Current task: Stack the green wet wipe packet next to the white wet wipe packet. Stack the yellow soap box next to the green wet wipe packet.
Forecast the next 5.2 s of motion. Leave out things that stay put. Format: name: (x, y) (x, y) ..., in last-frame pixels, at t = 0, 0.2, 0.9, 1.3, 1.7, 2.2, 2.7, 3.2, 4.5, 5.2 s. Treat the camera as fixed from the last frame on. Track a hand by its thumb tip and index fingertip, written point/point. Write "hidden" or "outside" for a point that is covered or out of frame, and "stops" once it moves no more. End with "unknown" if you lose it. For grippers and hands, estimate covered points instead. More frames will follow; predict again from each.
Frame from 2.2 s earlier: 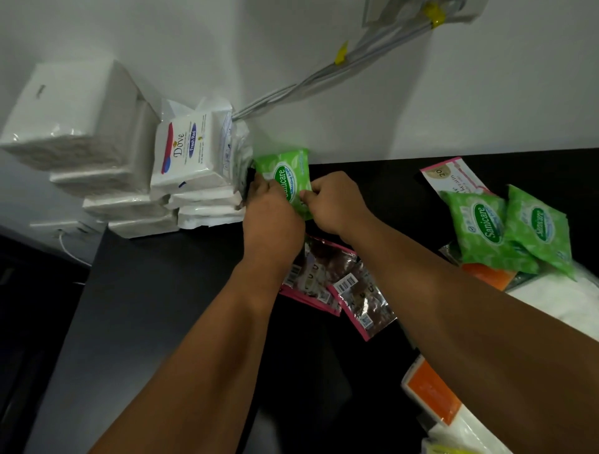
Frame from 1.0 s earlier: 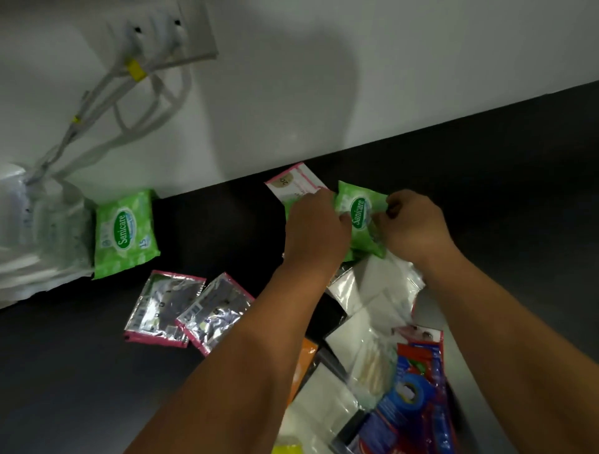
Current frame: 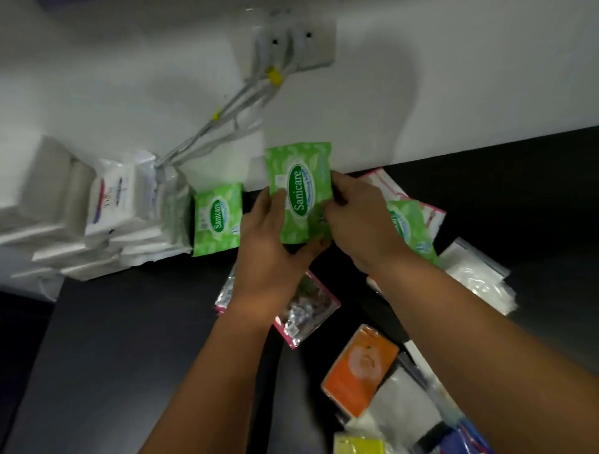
green wet wipe packet: (299, 191) (243, 208) (214, 208) (210, 211) (210, 211) (210, 211) (210, 211) hidden hidden hidden
green wet wipe packet: (409, 227) (409, 227) (409, 227) (409, 227) (394, 232) (382, 213) (232, 194) (215, 200) (214, 211) (214, 211)
yellow soap box: (360, 445) (360, 445) (360, 445) (360, 445) (360, 445) (360, 445) (360, 445) (360, 445) outside (327, 412)
left hand: (324, 238)/(292, 189) (257, 248)/(229, 213) (219, 247)/(218, 220) (248, 222)/(249, 194) (377, 236)/(362, 218) (374, 229)/(372, 208) (243, 234)/(232, 202) (216, 240)/(209, 206) outside/(322, 441) (337, 419)/(326, 417)
right hand: (331, 208)/(309, 183) (267, 215)/(257, 197) (234, 226)/(221, 217) (290, 190)/(282, 185) (409, 213)/(410, 197) (411, 215)/(408, 191) (257, 208)/(254, 171) (232, 216)/(229, 217) outside/(361, 431) (396, 400)/(387, 387)

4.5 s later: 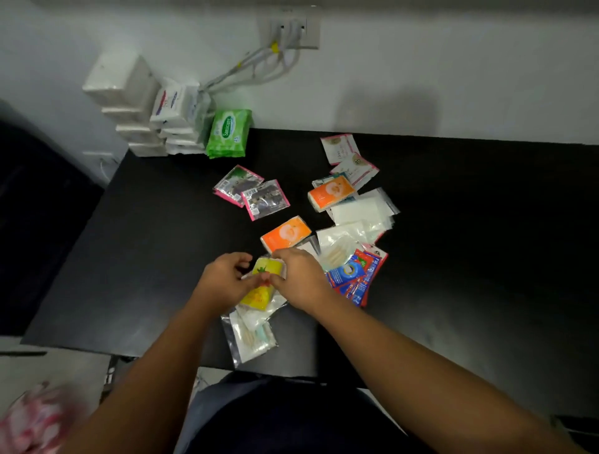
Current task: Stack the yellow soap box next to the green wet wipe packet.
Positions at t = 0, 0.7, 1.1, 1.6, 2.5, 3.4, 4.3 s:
yellow soap box: (262, 283) (258, 243) (288, 229) (294, 221) (336, 183) (278, 146) (268, 134)
orange soap box: (285, 234) (285, 234) (300, 235) hidden hidden hidden hidden
left hand: (266, 276)/(252, 260) (260, 238)/(255, 239) (287, 224)/(282, 227) (290, 219)/(296, 216) (330, 188)/(338, 187) (272, 153)/(279, 155) (255, 162)/(260, 160)
right hand: (267, 273)/(272, 254) (296, 246)/(296, 244) (297, 246)/(299, 248) (297, 229)/(293, 226) (329, 194)/(329, 189) (274, 158)/(276, 158) (270, 157)/(271, 130)

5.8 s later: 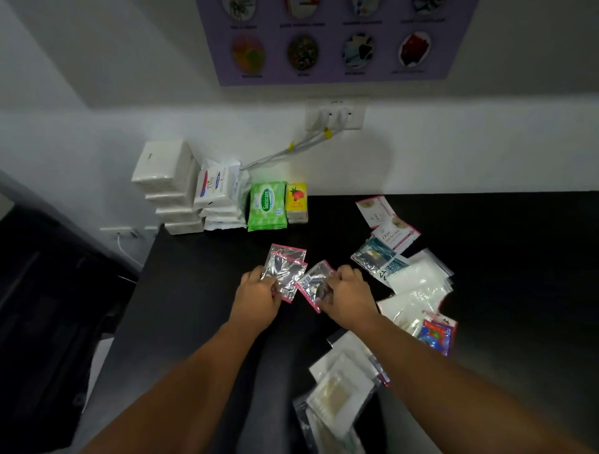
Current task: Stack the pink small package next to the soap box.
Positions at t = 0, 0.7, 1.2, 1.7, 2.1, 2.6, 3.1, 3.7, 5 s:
pink and white Dove sachet: (315, 284) (324, 285) (326, 289) (295, 303) (294, 319) (295, 323) (295, 323) (295, 323) hidden
pink and white Dove sachet: (284, 275) (279, 278) (296, 322) (288, 334) hidden hidden hidden hidden hidden
pink and white Dove sachet: (288, 253) (288, 253) (288, 253) (288, 253) (288, 253) (287, 266) (283, 259) (292, 285) (291, 314)
left hand: (278, 294)/(275, 285) (270, 277)/(269, 274) (295, 324)/(295, 311) (282, 296)/(283, 295) (279, 312)/(273, 310) (280, 273)/(266, 246) (275, 262)/(273, 258) (271, 278)/(268, 266) (312, 257)/(308, 247)
right hand: (316, 300)/(329, 285) (338, 294)/(335, 292) (341, 292)/(329, 282) (306, 293)/(305, 296) (304, 313)/(311, 313) (304, 277)/(316, 265) (300, 267)/(300, 269) (302, 275)/(291, 275) (345, 257)/(353, 263)

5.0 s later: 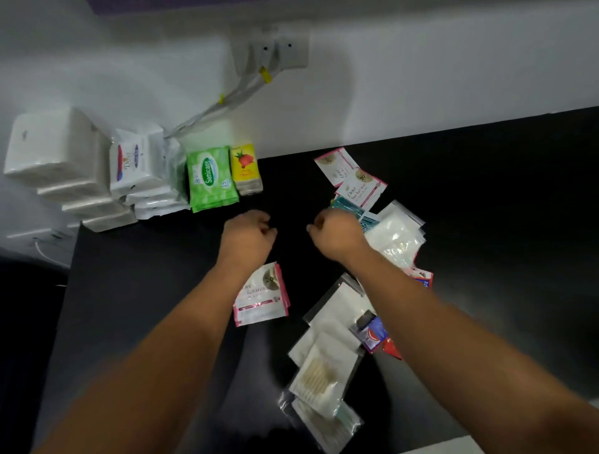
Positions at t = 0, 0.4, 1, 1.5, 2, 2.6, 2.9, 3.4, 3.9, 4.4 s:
pink and white Dove sachet: (361, 188) (362, 185) (354, 165) (258, 260) (256, 288) (269, 297) (266, 299) (269, 300) hidden hidden
left hand: (273, 231)/(266, 220) (360, 195)/(336, 189) (351, 174)/(345, 170) (242, 261)/(241, 255) (240, 292)/(226, 275) (270, 346)/(266, 271) (275, 332)/(267, 273) (317, 206)/(308, 199) (325, 179)/(307, 174) (338, 176)/(329, 177)
right hand: (310, 225)/(319, 230) (374, 189)/(377, 185) (371, 164)/(371, 166) (280, 254)/(282, 260) (275, 289)/(280, 290) (278, 296)/(281, 293) (277, 292)/(281, 292) (349, 202)/(346, 201) (354, 192)/(347, 189) (356, 194)/(345, 194)

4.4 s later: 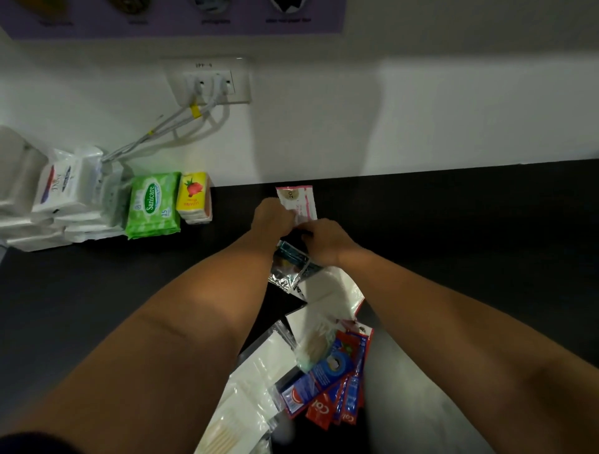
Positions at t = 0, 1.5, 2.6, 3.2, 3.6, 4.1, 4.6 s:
pink and white Dove sachet: (298, 203) (181, 344) (180, 332) (236, 232) (234, 209) (237, 201) (235, 193)
left hand: (292, 212)/(285, 212) (178, 395)/(172, 310) (160, 365)/(163, 327) (220, 253)/(221, 229) (216, 238)/(215, 215) (218, 229)/(222, 224) (216, 223)/(222, 209)
right hand: (303, 234)/(294, 233) (197, 341)/(203, 352) (190, 359)/(201, 317) (245, 250)/(250, 218) (250, 225)/(251, 201) (250, 215)/(250, 194) (247, 208)/(249, 187)

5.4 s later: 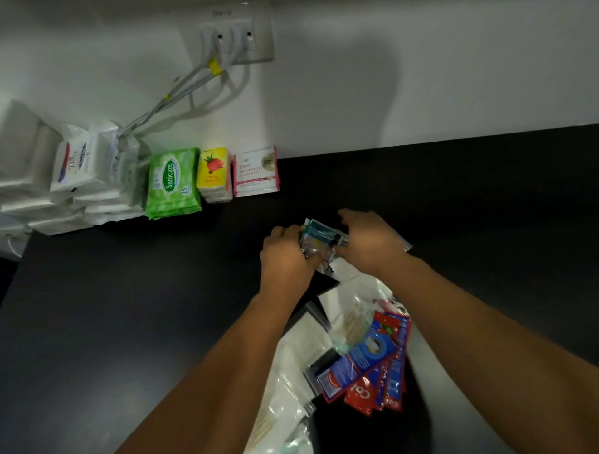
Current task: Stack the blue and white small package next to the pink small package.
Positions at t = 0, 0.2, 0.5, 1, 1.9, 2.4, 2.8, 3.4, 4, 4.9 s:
blue and white sachet: (318, 242) (324, 252) (311, 253) (249, 284) (256, 294) hidden hidden hidden hidden hidden
blue and white sachet: hidden hidden (337, 273) (313, 274) (272, 252) (241, 289) (243, 291) (245, 295) (245, 295) hidden
blue and white sachet: hidden hidden hidden (334, 296) (334, 296) (334, 296) (334, 296) (345, 272) (238, 270) (235, 298)
left hand: (316, 250)/(302, 240) (319, 258)/(306, 244) (307, 263)/(302, 259) (244, 287)/(228, 281) (251, 249)/(253, 248) (220, 286)/(227, 285) (274, 263)/(270, 258) (336, 279)/(319, 264) (244, 265)/(240, 261) (236, 310)/(233, 272)
right hand: (337, 244)/(341, 215) (339, 261)/(343, 229) (341, 270)/(343, 239) (317, 264)/(322, 241) (287, 230)/(284, 223) (263, 266)/(269, 268) (313, 244)/(311, 236) (349, 265)/(345, 256) (279, 251)/(277, 250) (263, 294)/(280, 286)

